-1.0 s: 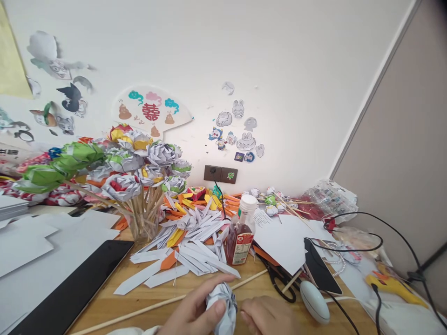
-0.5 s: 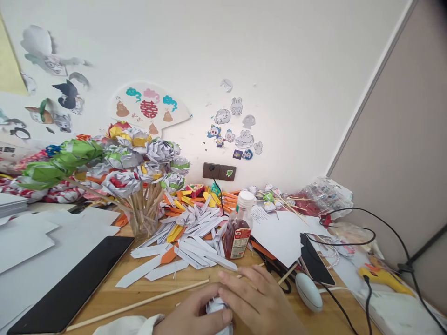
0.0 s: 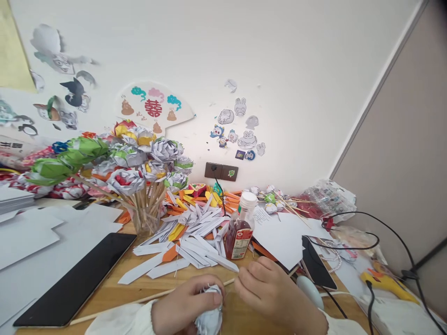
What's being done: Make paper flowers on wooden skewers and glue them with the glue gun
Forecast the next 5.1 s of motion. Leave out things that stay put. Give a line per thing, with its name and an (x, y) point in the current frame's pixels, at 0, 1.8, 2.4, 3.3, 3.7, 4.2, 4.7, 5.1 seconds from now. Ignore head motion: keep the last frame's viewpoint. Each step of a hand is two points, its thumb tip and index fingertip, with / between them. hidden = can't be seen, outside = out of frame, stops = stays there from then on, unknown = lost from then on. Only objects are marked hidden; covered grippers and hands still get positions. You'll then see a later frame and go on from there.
white folded paper flower: (210, 313) (187, 264) (203, 321) (216, 320) (217, 316) (208, 305) (207, 298) (204, 297)
thin white string: hidden hidden (235, 253) (239, 282) (243, 291) (242, 266) (219, 277) hidden
left hand: (223, 300)/(225, 308) (192, 237)/(192, 242) (225, 280)/(213, 297) outside/(235, 318) (224, 331)/(233, 322) (223, 308)/(223, 315) (218, 307)/(222, 290) (213, 308)/(219, 291)

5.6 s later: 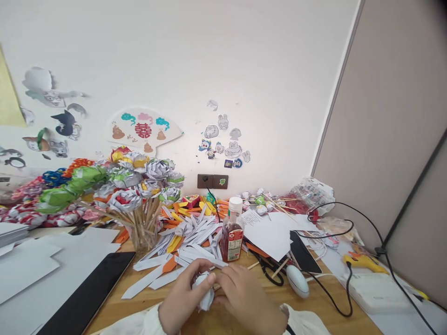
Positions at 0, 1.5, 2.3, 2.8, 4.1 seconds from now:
white folded paper flower: (205, 290) (206, 285) (205, 285) stops
right hand: (212, 297)/(213, 283) (224, 280)/(222, 291) (222, 284)/(217, 293) (225, 282)/(223, 287) (215, 293)/(221, 307)

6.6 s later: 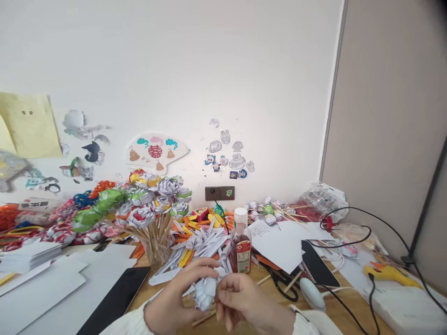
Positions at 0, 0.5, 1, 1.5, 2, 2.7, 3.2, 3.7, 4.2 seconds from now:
white folded paper flower: (205, 292) (212, 287) (214, 290) (213, 289) (212, 286) (214, 287) (213, 292) stops
left hand: (208, 310)/(219, 277) (210, 294)/(220, 277) (211, 294)/(220, 278) (220, 298)/(219, 273) (222, 299)/(218, 268) (219, 272)/(216, 291) (219, 270)/(215, 295) (212, 262)/(218, 305) (212, 261)/(220, 300)
right hand: (218, 291)/(218, 300) (220, 284)/(223, 286) (229, 281)/(230, 289) (231, 284)/(229, 293) (229, 279)/(229, 292) (231, 283)/(226, 291) (232, 288)/(230, 291) (230, 294)/(223, 286) (227, 298)/(213, 295)

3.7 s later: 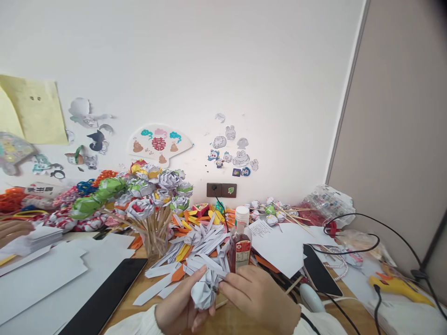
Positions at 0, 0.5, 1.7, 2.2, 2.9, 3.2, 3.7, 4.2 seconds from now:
white folded paper flower: (205, 291) (207, 294) (211, 291) (213, 294) (212, 295) (211, 299) stops
left hand: (209, 261)/(213, 306) (209, 260)/(216, 301) (213, 267)/(219, 295) (216, 268)/(221, 296) (215, 269)/(222, 298) (214, 270)/(222, 303) (211, 271)/(216, 306) (212, 270)/(214, 309)
right hand: (227, 296)/(219, 287) (223, 300)/(209, 296) (221, 286)/(223, 291) (224, 287)/(224, 291) (228, 292)/(223, 289) (228, 295)/(223, 291) (226, 298)/(220, 290) (228, 295)/(221, 288)

